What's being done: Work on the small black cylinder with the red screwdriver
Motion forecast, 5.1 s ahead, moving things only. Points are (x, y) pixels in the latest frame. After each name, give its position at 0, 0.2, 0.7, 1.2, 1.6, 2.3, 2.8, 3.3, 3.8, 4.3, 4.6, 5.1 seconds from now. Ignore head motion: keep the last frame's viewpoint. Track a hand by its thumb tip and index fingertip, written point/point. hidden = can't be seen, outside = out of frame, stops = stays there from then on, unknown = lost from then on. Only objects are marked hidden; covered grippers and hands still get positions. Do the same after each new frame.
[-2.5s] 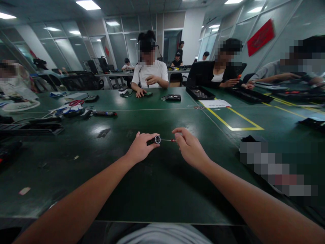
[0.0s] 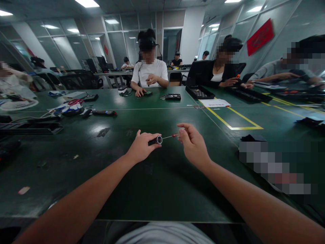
right hand: (180, 129)/(175, 128) (180, 128)/(176, 130) (183, 126)/(180, 129) (183, 127)/(178, 129) (182, 128)/(178, 129) (182, 128)/(174, 130) (178, 130)/(174, 129) (183, 125)/(182, 132) (184, 125)/(180, 128) (183, 126)/(178, 130) (180, 129)/(176, 129) (179, 131)/(174, 129)

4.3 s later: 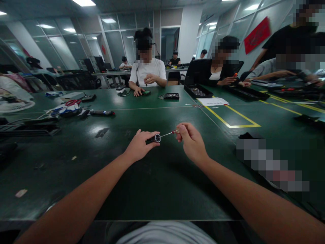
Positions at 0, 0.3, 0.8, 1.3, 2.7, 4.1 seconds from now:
small black cylinder with silver rim: (155, 139) (155, 140) (154, 140) (153, 139) (155, 140) (142, 132)
left hand: (159, 144)/(160, 133) (159, 145)/(161, 135) (159, 145)/(160, 135) (157, 143)/(158, 134) (159, 145)/(161, 135) (152, 133)/(150, 132)

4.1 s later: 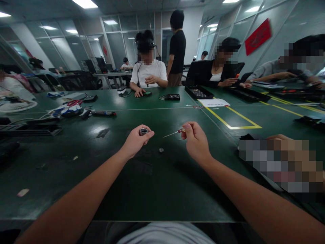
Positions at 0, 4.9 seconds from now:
red screwdriver: (178, 131) (171, 139)
right hand: (186, 124)/(182, 128) (174, 132)/(172, 135)

